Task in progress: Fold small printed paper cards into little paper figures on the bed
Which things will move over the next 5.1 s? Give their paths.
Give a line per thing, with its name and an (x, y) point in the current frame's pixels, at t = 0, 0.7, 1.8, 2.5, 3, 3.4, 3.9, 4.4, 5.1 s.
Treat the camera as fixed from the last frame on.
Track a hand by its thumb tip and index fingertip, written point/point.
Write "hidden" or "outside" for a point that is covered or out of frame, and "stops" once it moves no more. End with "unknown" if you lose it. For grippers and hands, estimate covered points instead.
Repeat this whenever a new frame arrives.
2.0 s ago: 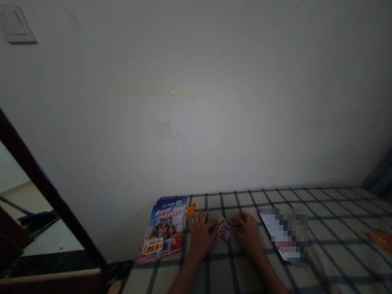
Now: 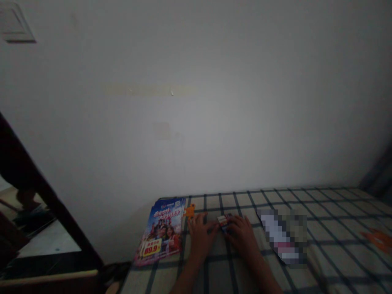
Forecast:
right hand: (228, 234)/(226, 230) (236, 232)/(226, 228) (232, 229)/(227, 228) (230, 230)/(225, 228) (230, 232)/(224, 230) (229, 233)/(223, 230) (230, 233)/(223, 230) (224, 229)/(226, 234) (226, 229)/(227, 230)

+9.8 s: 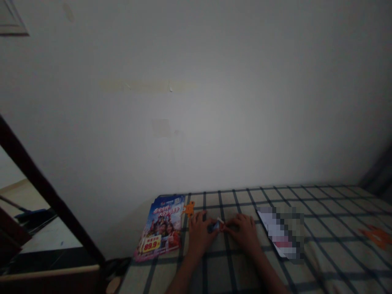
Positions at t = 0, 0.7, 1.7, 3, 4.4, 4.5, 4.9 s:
left hand: (218, 229)/(216, 222) (214, 230)/(216, 222) (213, 228)/(215, 223) (214, 225)/(214, 225) (220, 229)/(218, 223) (219, 230)/(218, 222) (211, 232)/(218, 223)

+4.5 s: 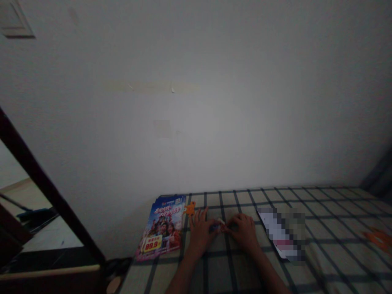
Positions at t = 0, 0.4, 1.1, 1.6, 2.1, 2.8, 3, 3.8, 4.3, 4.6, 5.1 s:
left hand: (219, 230)/(219, 223) (211, 232)/(219, 223) (213, 232)/(217, 224) (218, 233)/(219, 225) (219, 222)/(222, 217) (221, 226)/(222, 224) (220, 226)/(221, 223) (222, 228)/(222, 221) (217, 227)/(219, 219) (217, 226)/(219, 220) (212, 228)/(217, 223)
right hand: (225, 228)/(228, 226) (230, 229)/(228, 226) (234, 229)/(229, 224) (230, 228)/(229, 224) (227, 219)/(228, 220) (226, 224)/(224, 222) (226, 224)/(225, 222) (225, 224)/(224, 222) (228, 224)/(226, 219) (230, 224)/(226, 220) (231, 227)/(227, 225)

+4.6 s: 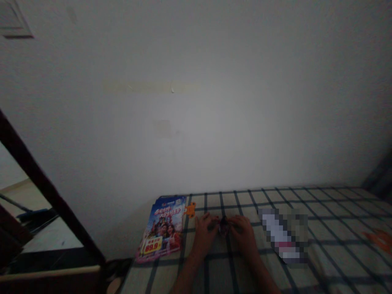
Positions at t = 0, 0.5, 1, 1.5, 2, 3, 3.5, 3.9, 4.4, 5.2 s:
right hand: (231, 225)/(227, 221) (232, 228)/(228, 226) (232, 230)/(228, 231) (229, 228)/(226, 225) (230, 229)/(226, 225) (229, 229)/(225, 224) (230, 229)/(224, 221) (231, 230)/(223, 219) (229, 228)/(227, 224) (225, 225)/(228, 229)

